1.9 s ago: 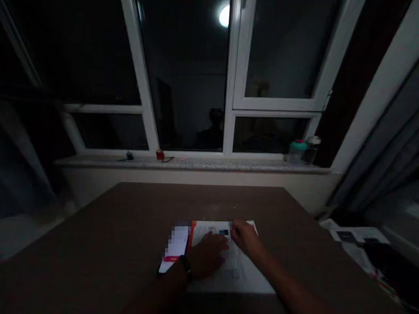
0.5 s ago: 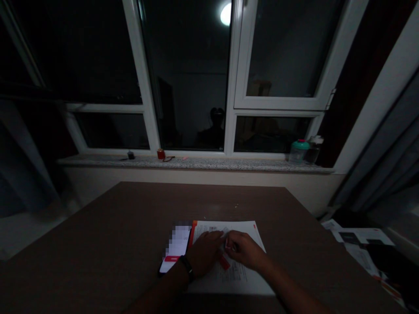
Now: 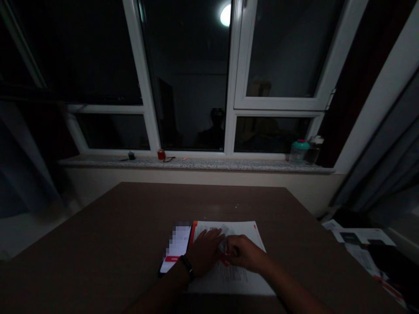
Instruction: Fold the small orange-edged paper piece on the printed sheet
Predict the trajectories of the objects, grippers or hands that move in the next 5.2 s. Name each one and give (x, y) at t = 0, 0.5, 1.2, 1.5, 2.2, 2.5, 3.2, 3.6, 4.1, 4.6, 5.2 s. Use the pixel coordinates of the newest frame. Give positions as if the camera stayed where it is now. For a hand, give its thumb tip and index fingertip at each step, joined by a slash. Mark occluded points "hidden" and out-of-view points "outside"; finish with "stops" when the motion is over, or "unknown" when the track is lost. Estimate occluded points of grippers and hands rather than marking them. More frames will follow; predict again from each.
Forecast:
small orange-edged paper piece: (223, 250) (227, 248) (228, 244) (224, 238) (223, 234) (224, 236) (226, 246) (226, 247) (227, 249) stops
small pink and white eraser: (228, 253) (234, 237) (235, 233) (232, 239) (234, 234) (238, 230) (242, 231) hidden hidden hidden hidden
left hand: (217, 252)/(226, 237) (219, 255)/(227, 239) (223, 258)/(227, 243) (225, 261)/(231, 242) (227, 272)/(234, 245) (228, 272)/(234, 247) (215, 253)/(228, 239) (218, 256)/(227, 238) (222, 260)/(228, 239) (221, 258)/(228, 239) (223, 261)/(231, 243)
right hand: (230, 258)/(233, 257) (234, 240)/(237, 240) (235, 236)/(237, 236) (231, 241)/(233, 241) (236, 236)/(236, 238) (238, 231)/(239, 233) (242, 232)/(240, 232) (243, 230)/(240, 229) (236, 237)/(234, 237) (237, 238)/(234, 236) (233, 237)/(230, 235)

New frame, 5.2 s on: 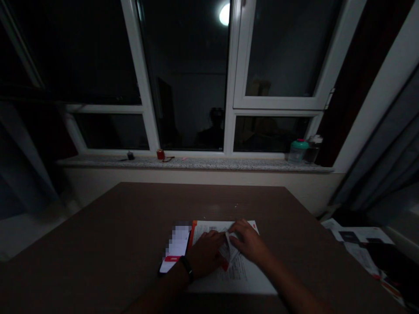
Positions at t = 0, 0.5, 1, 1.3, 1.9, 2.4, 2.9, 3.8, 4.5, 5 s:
left hand: (223, 261)/(231, 243) (227, 268)/(232, 242) (226, 270)/(228, 248) (224, 267)/(226, 251) (222, 265)/(226, 250) (224, 268)/(228, 252) (223, 268)/(224, 252) (224, 266)/(227, 256) stops
right hand: (232, 237)/(230, 234) (232, 232)/(232, 236) (231, 232)/(231, 239) (232, 240)/(228, 242) (231, 244)/(228, 246) (232, 246)/(227, 247) (231, 250)/(227, 252) (230, 251)/(227, 254) (232, 246)/(223, 235) (232, 246)/(223, 236)

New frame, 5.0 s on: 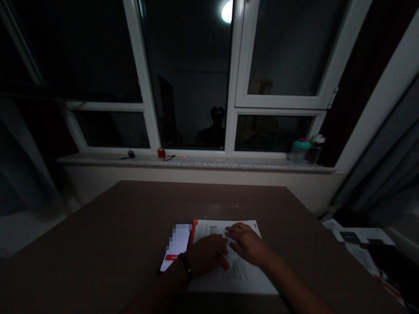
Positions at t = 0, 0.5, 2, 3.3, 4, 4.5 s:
right hand: (233, 245)/(223, 235) (231, 241)/(224, 230) (232, 239)/(227, 228) (233, 243)/(225, 233) stops

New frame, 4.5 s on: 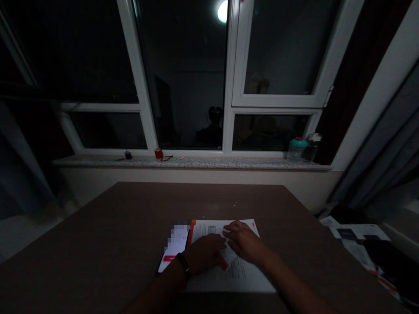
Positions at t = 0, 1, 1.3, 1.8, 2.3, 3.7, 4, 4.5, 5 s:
left hand: (222, 268)/(228, 250) (222, 267)/(229, 250) (222, 267)/(228, 250) (222, 266)/(228, 250) (221, 264)/(228, 250) (222, 265)/(228, 250) (224, 269)/(231, 250) (229, 275)/(232, 249) (225, 268)/(231, 249)
right hand: (231, 243)/(222, 236) (232, 238)/(223, 237) (234, 238)/(227, 240) (235, 240)/(227, 240) (240, 242)/(227, 242) (234, 254)/(236, 254) (238, 240)/(239, 244) (244, 231)/(241, 226) (241, 234)/(241, 234)

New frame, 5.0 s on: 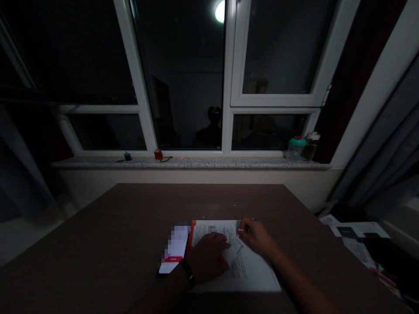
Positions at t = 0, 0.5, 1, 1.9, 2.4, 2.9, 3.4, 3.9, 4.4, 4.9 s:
small pink and white eraser: (241, 229) (231, 238) (232, 236) (234, 243) (232, 235) (235, 244) (233, 242) (231, 231) (236, 227) (233, 235)
left hand: (226, 268)/(232, 249) (220, 259)/(231, 247) (221, 260)/(231, 246) (220, 261)/(230, 247) (220, 261)/(230, 246) (221, 262)/(230, 247) stops
right hand: (242, 234)/(242, 234) (234, 240)/(233, 241) (234, 240)/(234, 239) (236, 249)/(238, 244) (234, 240)/(235, 238) (235, 250)/(238, 247) (236, 247)/(237, 244) (233, 233)/(232, 234) (235, 228)/(238, 231) (234, 237)/(236, 238)

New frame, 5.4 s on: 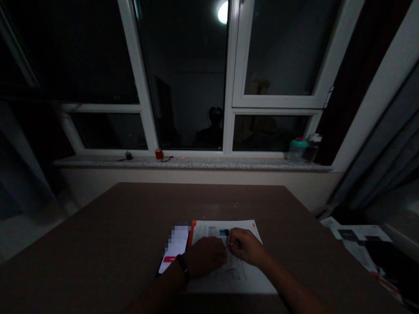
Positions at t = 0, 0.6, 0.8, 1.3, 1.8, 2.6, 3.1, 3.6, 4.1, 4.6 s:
small pink and white eraser: (231, 244) (233, 237) (233, 235) (235, 230) hidden hidden hidden hidden hidden hidden
left hand: (225, 261)/(225, 262) (225, 259)/(223, 263) (225, 259)/(223, 263) (222, 264)/(228, 258) (222, 263)/(228, 258) (222, 263)/(227, 259) (221, 263)/(228, 257) (220, 270)/(230, 250) stops
right hand: (233, 246)/(232, 248) (234, 235)/(233, 239) (235, 233)/(234, 236) (236, 231)/(237, 233) (234, 239)/(233, 243) stops

